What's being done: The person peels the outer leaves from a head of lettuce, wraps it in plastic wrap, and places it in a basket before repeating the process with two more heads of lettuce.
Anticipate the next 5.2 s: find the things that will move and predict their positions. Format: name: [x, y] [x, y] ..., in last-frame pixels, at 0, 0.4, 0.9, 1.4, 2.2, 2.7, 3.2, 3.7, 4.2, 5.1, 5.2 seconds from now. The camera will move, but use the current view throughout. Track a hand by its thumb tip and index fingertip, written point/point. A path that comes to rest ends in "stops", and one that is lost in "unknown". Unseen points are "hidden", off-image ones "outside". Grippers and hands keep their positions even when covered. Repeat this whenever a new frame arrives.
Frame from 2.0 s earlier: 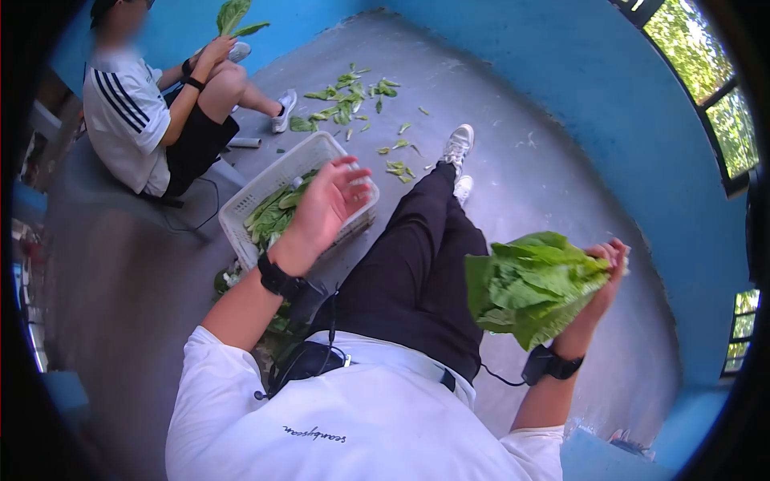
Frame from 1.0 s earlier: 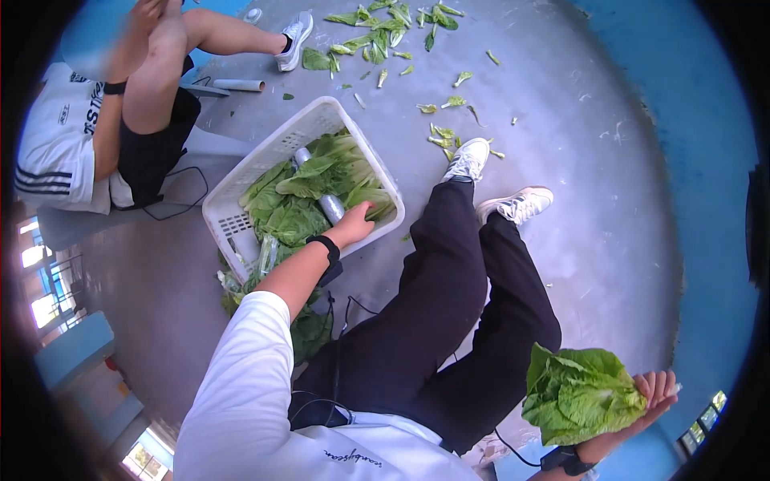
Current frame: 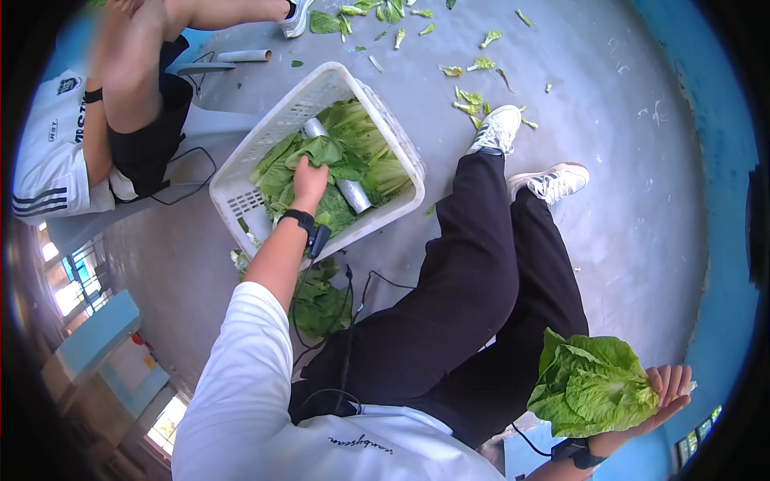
bunch of lettuce leaves: [602, 386] [599, 384] [600, 387] [588, 406] [598, 389] [584, 450] outside outside outside outside outside
head of romaine lettuce: [322, 154] [322, 153] [319, 155] [325, 198] [361, 185] [331, 197] [360, 419] outside outside [405, 479] outside
left hand: [325, 166]/[316, 159] [309, 162]/[315, 176] [308, 161]/[311, 161] [310, 218]/[302, 208] [365, 181]/[354, 174] [316, 200]/[317, 149] [380, 462]/[393, 415] outside outside outside/[456, 477] outside
right hand: [687, 395]/[676, 394] [687, 399]/[678, 396] [685, 403]/[676, 400] [675, 424]/[665, 423] [686, 402]/[677, 401] [662, 454]/[658, 447] outside outside outside outside outside

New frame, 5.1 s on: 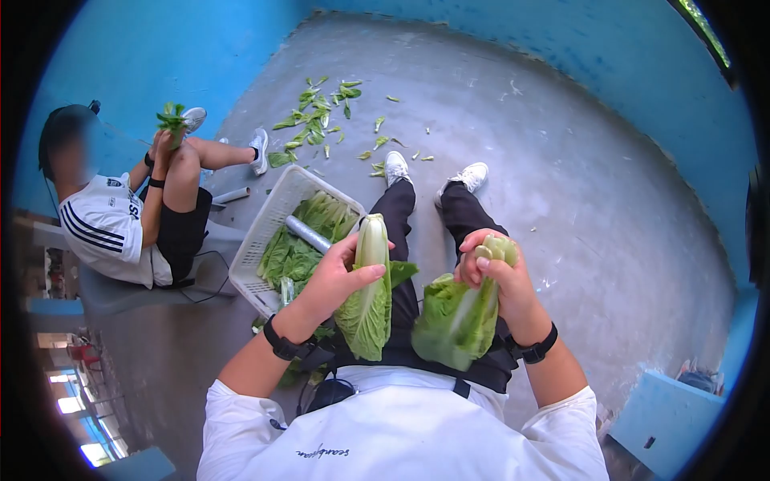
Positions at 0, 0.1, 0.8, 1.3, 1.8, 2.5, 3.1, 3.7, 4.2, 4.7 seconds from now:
bunch of lettuce leaves: [467, 307] [462, 307] [450, 303] [458, 300] [454, 301] [442, 303] [467, 303] [457, 316] [448, 313] [460, 306]
head of romaine lettuce: [369, 286] [371, 285] [395, 284] [380, 275] [354, 292] [395, 289] [387, 290] [360, 285] [385, 297] [392, 288]
left hand: [383, 271]/[387, 243] [384, 270]/[389, 243] [419, 298]/[414, 270] [404, 291]/[415, 264] [373, 289]/[379, 242] [418, 291]/[412, 267] [396, 300]/[407, 276] [364, 260]/[381, 236] [406, 279]/[404, 260] [406, 302]/[407, 279]
right hand: [477, 264]/[468, 252] [466, 263]/[461, 249] [428, 279]/[442, 268] [433, 295]/[433, 276] [469, 285]/[469, 279] [417, 285]/[421, 265] [440, 309]/[437, 288] [474, 280]/[470, 273] [429, 281]/[428, 261] [425, 301]/[428, 284]

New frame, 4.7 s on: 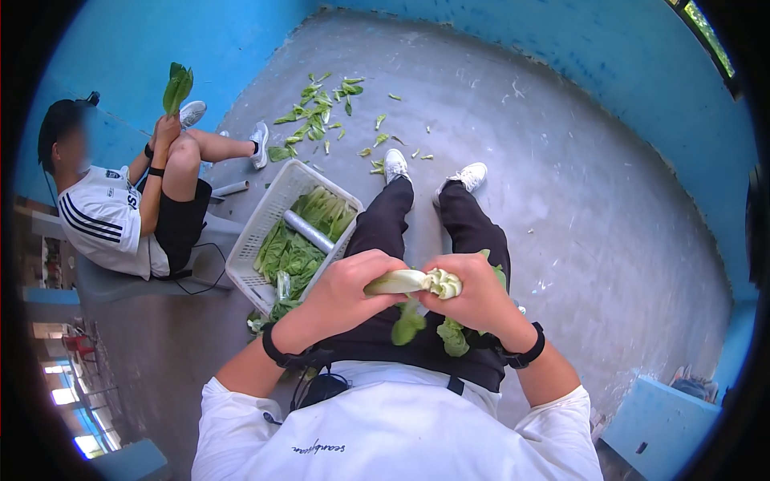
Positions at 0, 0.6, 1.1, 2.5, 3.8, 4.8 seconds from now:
bunch of lettuce leaves: [455, 303] [469, 303] [455, 299] [413, 259] [484, 285] [495, 283]
head of romaine lettuce: [387, 284] [317, 247] [295, 246] [312, 243] stops
left hand: [402, 298]/[403, 274] [337, 259]/[332, 235] [290, 216]/[300, 205] [442, 274]/[430, 187] [438, 322]/[450, 265] [346, 235]/[350, 221]
right hand: [421, 297]/[424, 280] [475, 277]/[476, 271] [503, 232]/[495, 234] [413, 241]/[419, 214] [543, 215]/[536, 223] [567, 216]/[558, 212]

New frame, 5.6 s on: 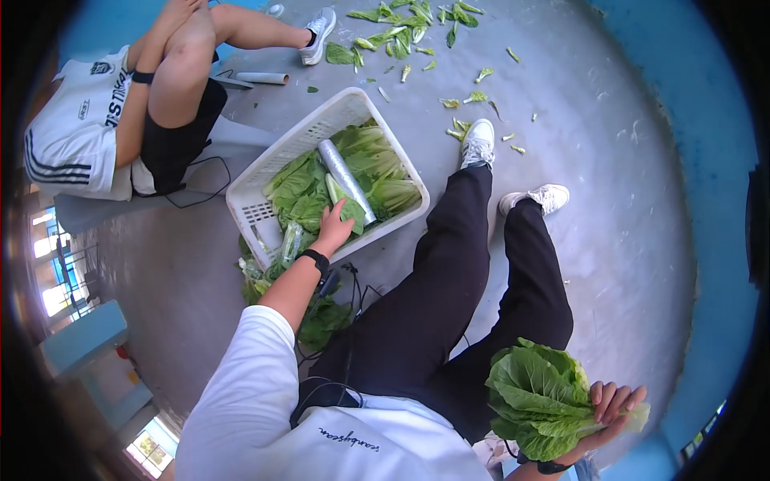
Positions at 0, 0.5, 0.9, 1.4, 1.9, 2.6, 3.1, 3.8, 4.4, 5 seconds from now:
bunch of lettuce leaves: [551, 399] [557, 383] [545, 410] [516, 463] [503, 470] [507, 470] [519, 474] [510, 473] [510, 476] [532, 475]
head of romaine lettuce: [344, 204] [330, 202] [379, 236] [459, 441] [474, 464] outside [444, 477] outside outside outside
left hand: [351, 221]/[341, 199] [333, 198]/[327, 204] [366, 234]/[360, 211] [458, 418]/[493, 400] [471, 446]/[502, 422] [462, 461]/[484, 447] [439, 449]/[462, 428] [486, 466]/[502, 448] [478, 475]/[488, 462] [440, 474]/[454, 465]
right hand: [628, 413]/[627, 406] [626, 399]/[625, 393] [580, 408]/[586, 400] [521, 443]/[535, 412] [501, 456]/[512, 440] [493, 463]/[506, 452] [513, 468]/[521, 460] [515, 462]/[529, 451] [502, 468]/[521, 459] [538, 467]/[548, 460]

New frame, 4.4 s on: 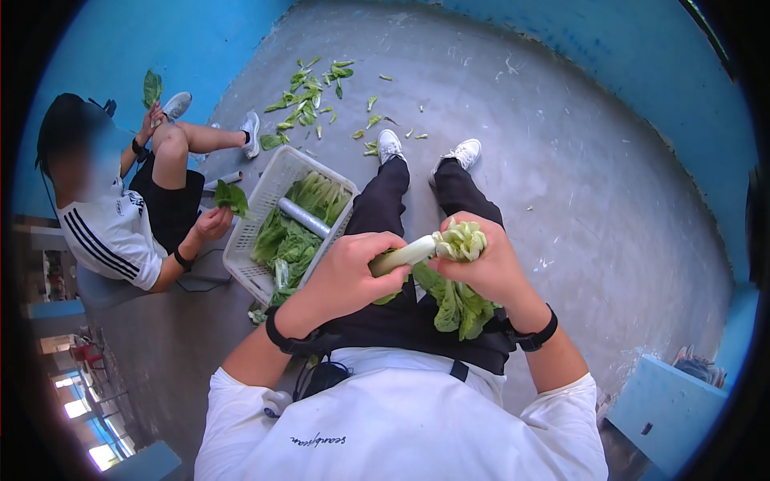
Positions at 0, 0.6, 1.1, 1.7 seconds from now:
bunch of lettuce leaves: [460, 279] [491, 274] [459, 284] [449, 290]
head of romaine lettuce: [397, 260] [325, 234] [391, 272] [412, 276]
left hand: [405, 272]/[404, 255] [347, 255]/[338, 225] [393, 253]/[409, 240] [419, 278]/[418, 253]
right hand: [433, 264]/[441, 246] [485, 259]/[482, 242] [447, 255]/[451, 242] [422, 267]/[431, 240]

